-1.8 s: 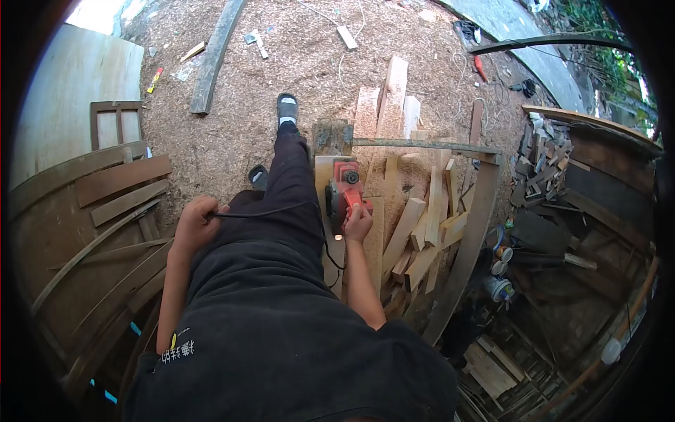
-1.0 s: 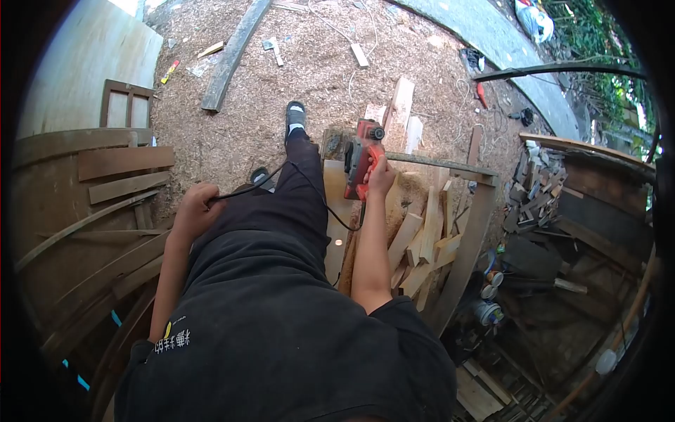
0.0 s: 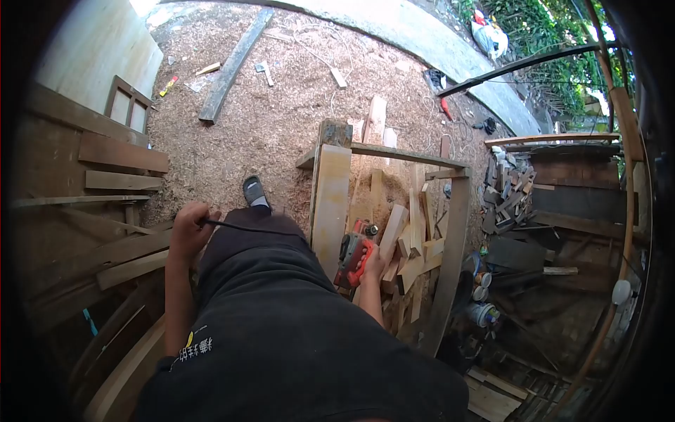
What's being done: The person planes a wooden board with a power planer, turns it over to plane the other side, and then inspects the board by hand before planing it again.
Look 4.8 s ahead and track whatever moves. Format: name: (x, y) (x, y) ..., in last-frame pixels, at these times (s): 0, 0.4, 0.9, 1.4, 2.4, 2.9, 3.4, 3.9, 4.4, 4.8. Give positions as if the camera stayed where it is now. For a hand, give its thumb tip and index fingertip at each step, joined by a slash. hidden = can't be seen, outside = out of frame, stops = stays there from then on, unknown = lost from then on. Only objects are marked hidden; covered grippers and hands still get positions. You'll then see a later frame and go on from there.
red power planer: (356, 253) (354, 324) (353, 382) (352, 411) (349, 362) (345, 351) (352, 344) stops
long pale wooden board: (330, 211) (330, 211) (330, 211) (330, 211) (330, 211) (330, 211) (330, 211) (328, 297) (363, 404) outside
black power cord: (264, 231) (275, 360) (296, 421) outside (290, 376) (314, 385) stops
left hand: (217, 213)/(199, 222) (227, 342)/(213, 349) (257, 416)/(245, 418) outside (264, 398)/(256, 395) (310, 382)/(307, 378) (314, 368)/(307, 359) (311, 365)/(306, 353) outside/(343, 418) outside
right hand: (376, 244)/(365, 249) (372, 314)/(362, 319) (368, 374)/(360, 378) (365, 404)/(357, 407) (358, 352)/(357, 355) (348, 347)/(349, 345) (353, 343)/(353, 341) (329, 360)/(332, 350) (367, 412)/(373, 403) outside

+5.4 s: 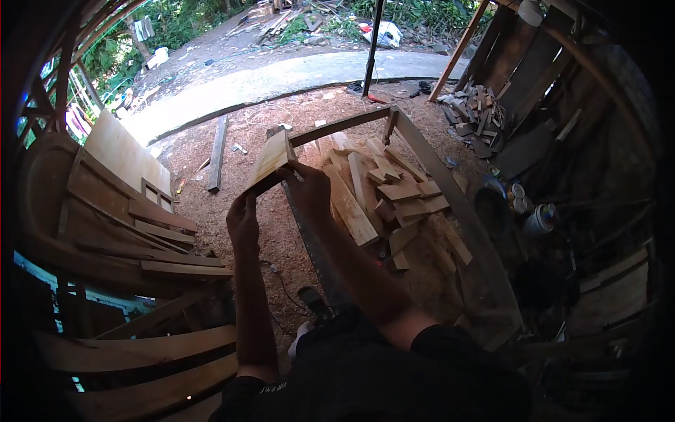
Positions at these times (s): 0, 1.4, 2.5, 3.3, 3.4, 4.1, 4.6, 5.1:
long pale wooden board: (271, 162) (277, 150) (276, 138) (273, 186) (274, 190) (286, 228) (281, 233) (272, 242)
left hand: (251, 194)/(251, 190) (267, 168)/(263, 165) (241, 145)/(243, 148) (261, 223)/(260, 217) (265, 228)/(264, 221) (291, 292)/(287, 288) (286, 305)/(287, 298) (278, 310)/(276, 299)
right hand: (281, 169)/(288, 163) (305, 153)/(308, 147) (279, 133)/(290, 136) (295, 213)/(299, 205) (296, 218)/(301, 209) (319, 269)/(326, 261) (302, 263)/(312, 255) (291, 272)/(298, 265)

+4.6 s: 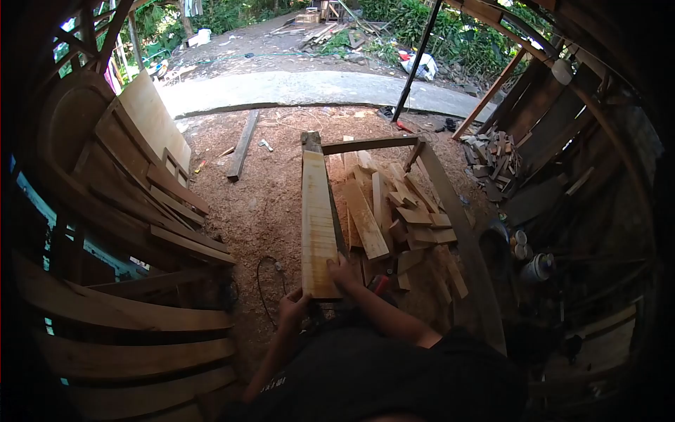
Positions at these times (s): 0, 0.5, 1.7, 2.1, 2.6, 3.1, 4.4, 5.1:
long pale wooden board: (319, 225) (315, 228) (316, 198) (330, 192) (341, 175) (347, 171) (343, 219) (340, 226)
left hand: (309, 293)/(309, 286) (306, 294)/(304, 283) (317, 229)/(308, 214) (326, 210)/(325, 197) (340, 192)/(338, 180) (351, 189)/(349, 178) (342, 267)/(339, 256) (336, 279)/(331, 261)
right hand: (327, 258)/(336, 254) (322, 261)/(326, 258) (333, 228)/(329, 213) (340, 224)/(340, 199) (352, 204)/(350, 182) (363, 202)/(360, 183) (352, 250)/(354, 245) (359, 263)/(354, 251)

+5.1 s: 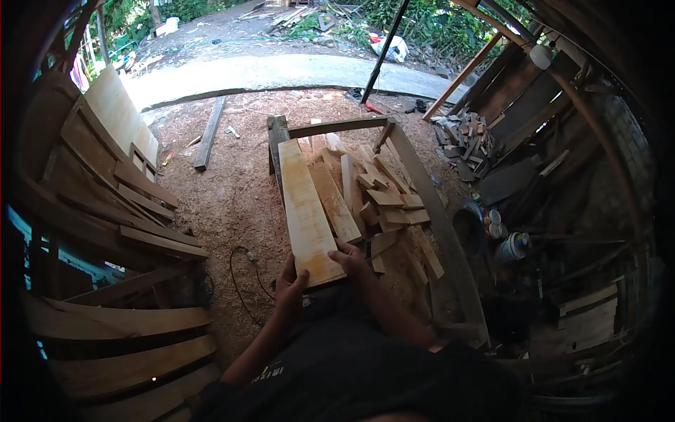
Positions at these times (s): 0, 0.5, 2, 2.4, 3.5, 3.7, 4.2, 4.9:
long pale wooden board: (307, 214) (297, 210) (284, 130) (284, 131) (284, 130) (285, 129) (284, 132) (295, 184)
left hand: (307, 270)/(300, 252) (311, 271)/(292, 244) (280, 141)/(270, 142) (279, 144)/(270, 146) (283, 142)/(272, 144) (283, 141)/(272, 142) (282, 146)/(271, 147) (301, 248)/(296, 238)
right hand: (330, 252)/(324, 240) (331, 248)/(324, 240) (311, 140)/(315, 138) (309, 142)/(313, 139) (314, 141)/(315, 137) (314, 140)/(315, 137) (312, 143)/(313, 140) (328, 225)/(332, 219)

